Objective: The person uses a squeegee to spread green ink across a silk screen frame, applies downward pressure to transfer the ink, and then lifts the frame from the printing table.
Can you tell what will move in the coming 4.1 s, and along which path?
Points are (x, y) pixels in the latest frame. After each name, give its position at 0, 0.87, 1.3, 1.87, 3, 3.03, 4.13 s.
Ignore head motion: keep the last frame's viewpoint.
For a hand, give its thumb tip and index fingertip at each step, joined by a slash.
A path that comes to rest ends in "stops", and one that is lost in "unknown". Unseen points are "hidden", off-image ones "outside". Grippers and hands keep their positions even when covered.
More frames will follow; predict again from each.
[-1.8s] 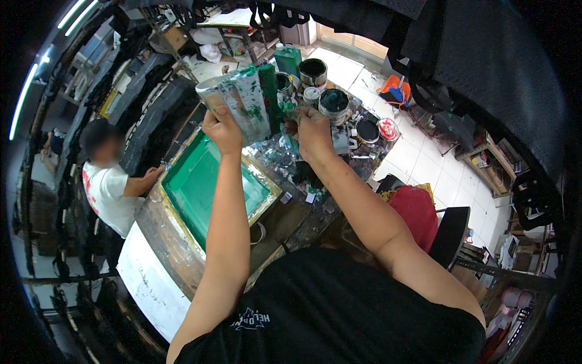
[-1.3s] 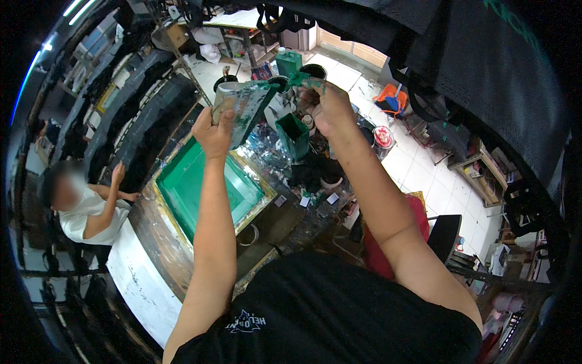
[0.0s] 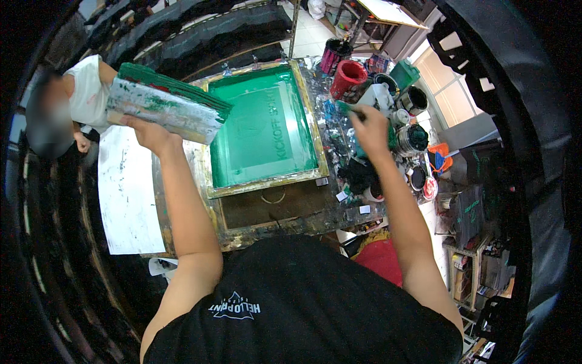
ink-stained squeegee with wooden handle: (169, 105) (260, 101) (265, 95) (264, 91) (261, 83) (261, 82) (384, 80)
small green ink scraper: (346, 109) (325, 103) (320, 123) (325, 122) (351, 140) (352, 138) (405, 131)
left hand: (123, 117)/(135, 102) (245, 98)/(242, 101) (252, 91)/(248, 98) (250, 87)/(246, 97) (245, 86)/(245, 85) (244, 86)/(245, 85) (384, 58)/(382, 56)
right hand: (353, 116)/(354, 108) (326, 107)/(330, 105) (321, 128)/(324, 126) (327, 126)/(331, 124) (353, 148)/(357, 144) (354, 147)/(358, 143) (414, 142)/(414, 135)

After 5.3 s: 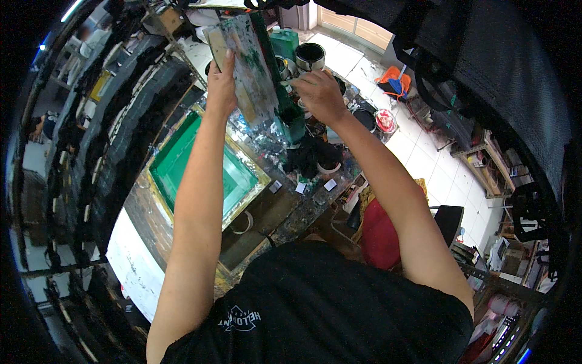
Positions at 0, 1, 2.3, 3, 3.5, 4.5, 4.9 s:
ink-stained squeegee with wooden handle: (247, 73) (238, 72) (250, 82) (239, 74) (196, 109) (172, 184) (186, 157)
small green ink scraper: (283, 84) (292, 119) (270, 50) (282, 112) (295, 116) (281, 133) (257, 161)
left hand: (230, 51)/(235, 48) (219, 57)/(221, 54) (235, 63)/(237, 58) (218, 57)/(221, 55) (166, 108)/(174, 101) (150, 194)/(155, 185) (174, 168)/(177, 171)
right hand: (301, 93)/(294, 83) (307, 124)/(300, 121) (289, 64)/(276, 52) (301, 118)/(291, 114) (309, 121)/(297, 117) (287, 135)/(283, 132) (267, 165)/(265, 159)

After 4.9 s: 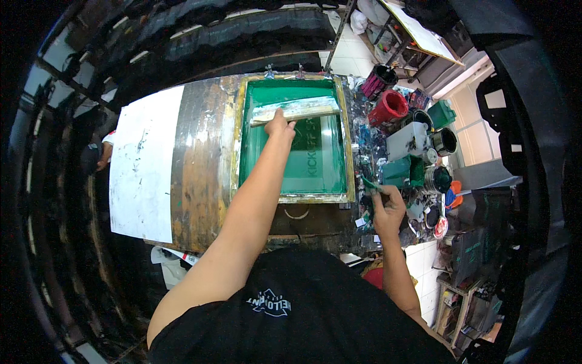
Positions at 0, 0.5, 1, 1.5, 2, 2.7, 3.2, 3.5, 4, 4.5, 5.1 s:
ink-stained squeegee with wooden handle: (295, 109) (282, 102) (283, 98) (283, 94) (349, 99) (393, 166) (386, 170) (377, 180) (359, 178) (330, 169) (270, 156)
small green ink scraper: (370, 184) (369, 185) (378, 188) (390, 195) (435, 179) (418, 219) (423, 204) (424, 176) (419, 162) (415, 169) (419, 170)
left hand: (278, 107)/(274, 110) (269, 100)/(267, 105) (270, 93)/(266, 101) (271, 92)/(266, 95) (330, 82)/(332, 80) (415, 138)/(403, 139) (408, 144)/(396, 148) (402, 154)/(386, 157) (381, 149)/(366, 154) (347, 138)/(338, 142) (261, 121)/(276, 126)
right hand: (375, 194)/(377, 189) (370, 195)/(373, 191) (381, 196)/(384, 194) (393, 204)/(397, 201) (436, 193)/(441, 187) (422, 226)/(426, 218) (428, 208)/(432, 201) (427, 179)/(431, 173) (423, 164)/(425, 160) (420, 172)/(421, 170) (426, 177)/(424, 174)

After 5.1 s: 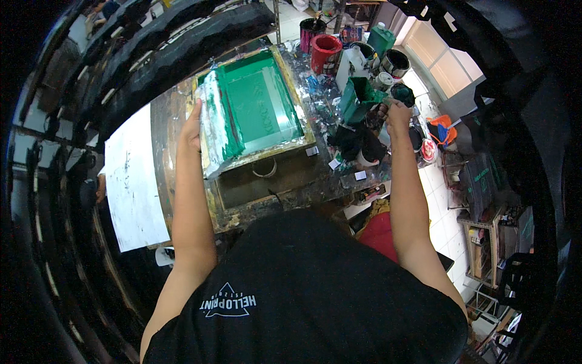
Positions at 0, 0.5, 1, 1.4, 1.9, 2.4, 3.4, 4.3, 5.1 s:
ink-stained squeegee with wooden handle: (218, 123) (181, 146) (178, 147) (211, 148) (215, 136) (204, 131) (250, 139) (245, 68) (231, 63)
small green ink scraper: (379, 97) (396, 122) (328, 104) (297, 103) (286, 100) (287, 91) (307, 100) (311, 131) (397, 167)
left hand: (199, 96)/(216, 97) (155, 145)/(168, 134) (151, 159)/(162, 152) (183, 153)/(190, 150) (187, 137)/(192, 136) (179, 133)/(181, 132) (263, 135)/(262, 124) (244, 57)/(243, 48) (212, 178)/(227, 189)
right hand: (388, 101)/(386, 99) (398, 127)/(396, 125) (334, 111)/(336, 109) (303, 106)/(306, 105) (291, 103)/(294, 102) (294, 96)/(294, 94) (315, 103)/(315, 100) (318, 134)/(318, 132) (403, 175)/(403, 174)

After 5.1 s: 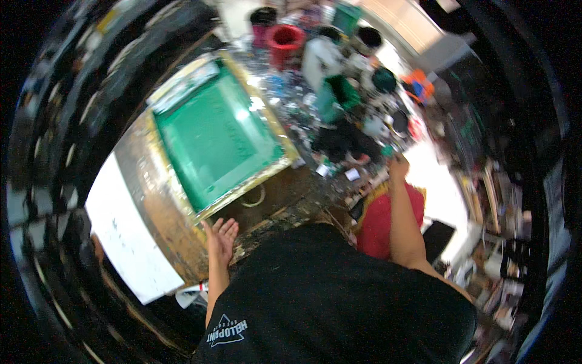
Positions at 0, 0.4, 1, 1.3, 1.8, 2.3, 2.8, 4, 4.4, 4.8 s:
ink-stained squeegee with wooden handle: (185, 86) (185, 86) (196, 82) (197, 98) (199, 99) (198, 100) (204, 89) (206, 93) (203, 97) (202, 99)
metal screw clamp: (162, 92) (162, 92) (162, 92) (162, 92) (162, 92) (162, 92) (162, 92) (162, 92) (170, 90) (175, 86)
left hand: (205, 219)/(223, 220) (196, 219)/(218, 220) (181, 85)/(173, 77) (188, 106)/(181, 97) (188, 107)/(182, 97) (187, 105)/(183, 100) (191, 98)/(189, 95) (188, 100)/(184, 95) stops
right hand: (396, 159)/(396, 156) (333, 145)/(337, 141) (212, 45)/(226, 43) (212, 57)/(227, 52) (213, 49)/(220, 47) (183, 69)/(194, 64) (200, 65)/(204, 59) (161, 70)/(177, 62) (167, 84)/(183, 80) (176, 84)/(183, 79)

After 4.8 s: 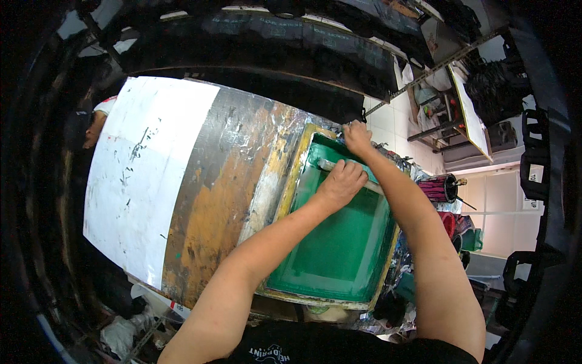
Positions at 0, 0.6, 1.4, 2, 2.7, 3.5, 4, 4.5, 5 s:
ink-stained squeegee with wooden handle: (351, 177) (357, 178) (359, 165) (340, 152) (340, 152) (298, 92) (257, 80) (236, 61) (221, 55)
wooden silk screen frame with green mesh: (335, 223) (335, 223) (335, 223) (333, 225) (315, 245) (255, 244) (202, 208) (166, 174) (165, 154)
left hand: (357, 182)/(358, 175) (355, 178)/(356, 172) (359, 166)/(362, 156) (283, 181)/(266, 165) (235, 263)/(232, 263) (155, 272)/(166, 258) (79, 221)/(109, 224) (79, 206)/(84, 196) (81, 197)/(88, 188)
right hand: (342, 127)/(348, 127) (387, 84)/(374, 90) (443, 143)/(422, 142) (379, 248)/(384, 241) (369, 270)/(371, 259) (351, 267)/(351, 253) (294, 247)/(282, 250) (241, 206)/(234, 218) (226, 178)/(224, 185)

